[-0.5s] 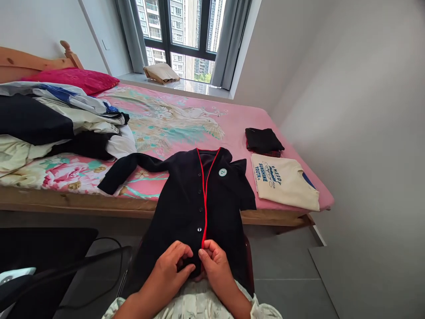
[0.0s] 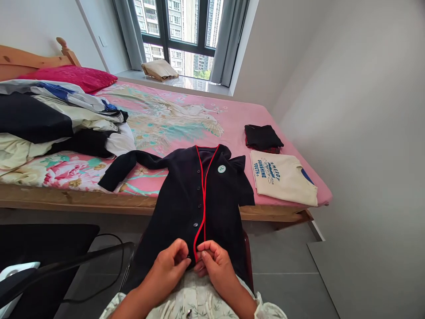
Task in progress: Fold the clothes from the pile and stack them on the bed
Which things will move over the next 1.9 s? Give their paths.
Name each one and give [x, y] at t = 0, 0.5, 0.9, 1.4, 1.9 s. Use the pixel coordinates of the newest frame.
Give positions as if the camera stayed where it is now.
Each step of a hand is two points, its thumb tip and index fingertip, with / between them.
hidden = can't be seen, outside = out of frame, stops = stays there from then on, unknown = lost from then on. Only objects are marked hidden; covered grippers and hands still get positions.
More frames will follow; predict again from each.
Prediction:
left hand: [188, 258]/[185, 258] [169, 244]/[162, 245] [177, 254]/[172, 254] [201, 252]/[198, 253] [202, 254]/[197, 250]
right hand: [201, 250]/[199, 250] [209, 262]/[210, 250] [225, 238]/[228, 252] [211, 260]/[207, 260] [212, 249]/[208, 259]

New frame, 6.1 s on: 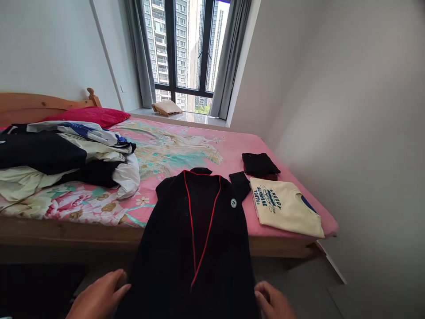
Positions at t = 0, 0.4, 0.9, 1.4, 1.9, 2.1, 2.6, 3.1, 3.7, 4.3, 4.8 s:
black cardigan with red trim: [196, 253] [196, 245] stops
left hand: [140, 280]/[136, 280] [188, 259]/[194, 260] [187, 262]/[192, 262] [192, 260]/[193, 260] [193, 262]/[193, 263] [193, 263]/[193, 262] [194, 263]/[192, 259] [197, 267]/[196, 262] [193, 253]/[195, 253] [190, 239]/[194, 236] [193, 237]/[193, 238]
right hand: [249, 283]/[250, 291] [205, 252]/[199, 254] [208, 264]/[210, 251] [203, 260]/[205, 264] [202, 263]/[200, 265] [202, 261]/[198, 266] [197, 266]/[198, 268] [199, 262]/[200, 267] [199, 239]/[206, 235] [207, 240]/[208, 242] [200, 238]/[198, 238]

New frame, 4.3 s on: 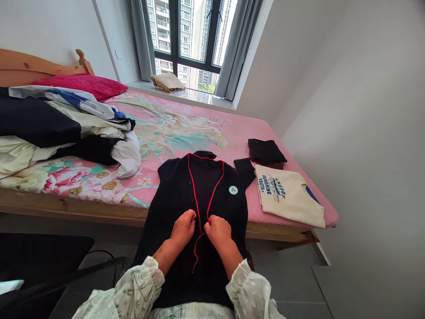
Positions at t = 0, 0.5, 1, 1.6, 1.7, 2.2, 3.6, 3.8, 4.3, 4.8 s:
black cardigan with red trim: [199, 227] [198, 225] [198, 225] [198, 225] [198, 224] [198, 221] stops
left hand: [192, 222]/[196, 219] [195, 220]/[195, 221] [196, 222]/[195, 221] [198, 225]/[197, 222] [199, 224]/[196, 220] [194, 200]/[196, 200] [201, 200]/[200, 200] stops
right hand: [209, 223]/[210, 225] [203, 221]/[200, 222] [201, 224]/[199, 224] [203, 220]/[200, 224] [206, 215]/[203, 221] [202, 200]/[206, 202] [205, 200]/[202, 202] [204, 202]/[202, 203] stops

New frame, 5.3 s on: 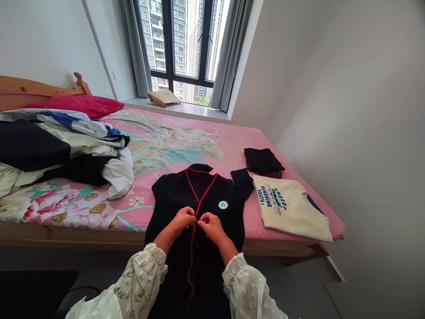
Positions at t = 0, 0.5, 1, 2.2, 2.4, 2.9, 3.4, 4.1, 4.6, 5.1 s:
black cardigan with red trim: [195, 241] [195, 242] [196, 236] [196, 230] [195, 230] [196, 230] [196, 230] stops
left hand: [196, 220]/[193, 216] [199, 218]/[195, 218] [193, 201]/[194, 202] stops
right hand: [199, 223]/[200, 222] [204, 209]/[204, 214] [201, 201]/[203, 203] stops

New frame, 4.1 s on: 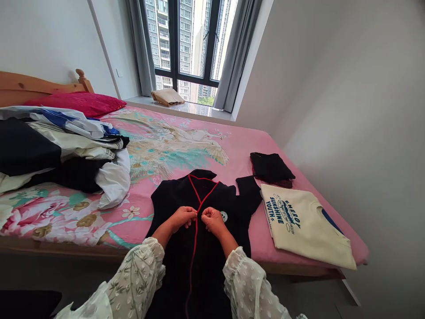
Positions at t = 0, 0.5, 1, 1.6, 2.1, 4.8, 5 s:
black cardigan with red trim: [196, 251] [195, 252] [195, 254] [195, 253] [195, 254] [196, 235] [197, 232]
left hand: [197, 215]/[197, 216] [193, 214]/[197, 214] [196, 216]/[198, 213] [196, 215]/[194, 214] [201, 216]/[197, 212] [127, 181]/[124, 181] [172, 187]/[171, 185]
right hand: [202, 218]/[203, 216] [203, 217]/[204, 216] [202, 217]/[204, 217] [203, 216]/[204, 217] [203, 219]/[202, 220] [253, 193]/[251, 194] [234, 191]/[234, 188]

